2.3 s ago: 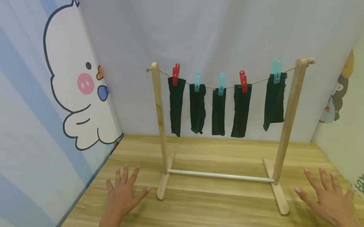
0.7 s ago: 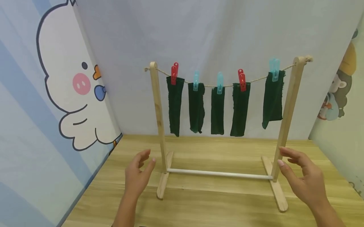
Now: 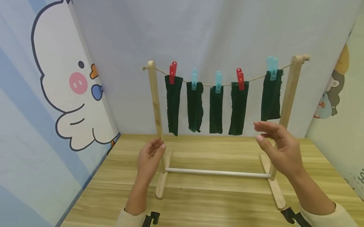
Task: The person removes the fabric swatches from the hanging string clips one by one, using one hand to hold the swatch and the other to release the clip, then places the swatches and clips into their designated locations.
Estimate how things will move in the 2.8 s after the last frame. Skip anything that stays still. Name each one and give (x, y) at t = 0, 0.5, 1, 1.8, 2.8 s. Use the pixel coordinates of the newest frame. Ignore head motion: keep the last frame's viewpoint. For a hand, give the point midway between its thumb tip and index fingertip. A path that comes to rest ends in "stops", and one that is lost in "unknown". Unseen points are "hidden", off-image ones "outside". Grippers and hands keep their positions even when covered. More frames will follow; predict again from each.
dark green fabric swatch: (173, 105) (173, 105) (173, 105) (172, 111) (173, 113)
left hand: (162, 140) (170, 137) (171, 131) (168, 135) (170, 139)
right hand: (252, 131) (242, 115) (232, 101) (213, 73) (171, 70)

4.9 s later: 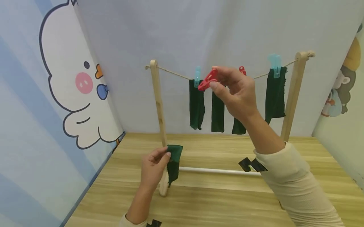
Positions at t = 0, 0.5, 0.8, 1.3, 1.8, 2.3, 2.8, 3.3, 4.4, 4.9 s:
dark green fabric swatch: (174, 161) (174, 165) (175, 165) (176, 165) (176, 172) (177, 179) (178, 186) (176, 190) (175, 200) (172, 203)
red clothespin: (208, 81) (221, 119) (221, 133) (229, 148) (233, 151) (239, 158) (243, 165) (251, 173) (256, 180) (256, 181)
left hand: (168, 148) (170, 153) (171, 155) (170, 160) (169, 169) (169, 178) (169, 186) (164, 191) (160, 211) (157, 213)
right hand: (208, 80) (221, 116) (221, 129) (227, 143) (230, 146) (237, 153) (244, 165) (250, 172) (255, 178) (256, 179)

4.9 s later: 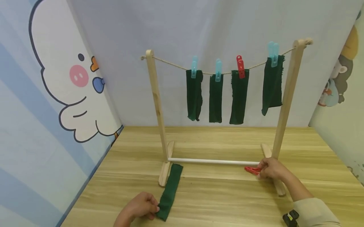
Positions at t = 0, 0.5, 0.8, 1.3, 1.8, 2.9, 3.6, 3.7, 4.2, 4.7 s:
left hand: (157, 204) (157, 196) (163, 186) (169, 173) (172, 159) (181, 134) (183, 118) (184, 116) (187, 117) (188, 125)
right hand: (253, 169) (252, 167) (252, 161) (245, 152) (239, 137) (229, 96) (222, 75) (220, 73) (207, 67) (196, 60)

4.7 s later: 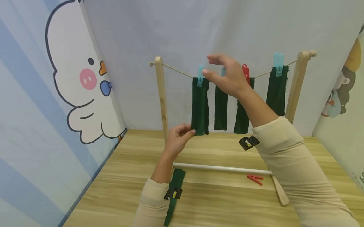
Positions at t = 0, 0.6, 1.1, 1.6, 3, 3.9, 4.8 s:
dark green fabric swatch: (200, 106) (198, 108) (201, 110) (194, 139) (196, 160) (200, 171) (192, 184)
light blue clothespin: (201, 76) (202, 79) (205, 75) (212, 76) (231, 128) (241, 140) (249, 162)
left hand: (192, 130) (192, 130) (191, 132) (188, 136) (191, 156) (196, 169) (185, 183)
right hand: (203, 67) (200, 79) (205, 77) (213, 78) (232, 127) (241, 138) (249, 162)

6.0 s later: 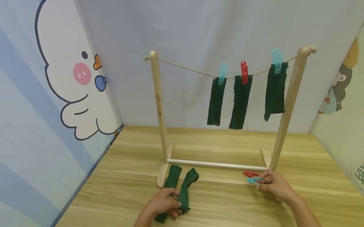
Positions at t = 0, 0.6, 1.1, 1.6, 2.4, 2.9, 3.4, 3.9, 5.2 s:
light blue clothespin: (254, 181) (259, 184) (263, 187) stops
left hand: (180, 196) (178, 200) (176, 204) (172, 196) (178, 170) (187, 152) (199, 136) (204, 124) (212, 130)
right hand: (251, 179) (257, 182) (262, 186) (262, 181) (254, 158) (252, 139) (248, 113) (243, 84) (221, 73)

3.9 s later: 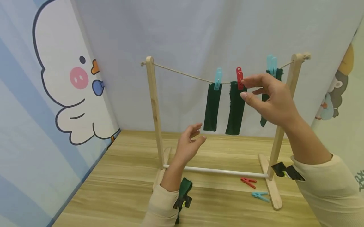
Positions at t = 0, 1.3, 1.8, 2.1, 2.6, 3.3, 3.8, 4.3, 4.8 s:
dark green fabric swatch: (212, 107) (214, 114) (215, 114) (215, 113) (217, 117) (209, 143) (208, 145) (207, 148) (208, 156)
light blue clothespin: (218, 79) (219, 80) (220, 80) (221, 81) (227, 73) (232, 71) (234, 70) (238, 70) (246, 101)
left hand: (200, 129) (208, 135) (208, 138) (208, 139) (209, 138) (207, 139) (205, 142) (205, 145) (205, 154)
right hand: (239, 90) (217, 78) (215, 79) (218, 82) (225, 73) (230, 73) (235, 74) (241, 75) (248, 104)

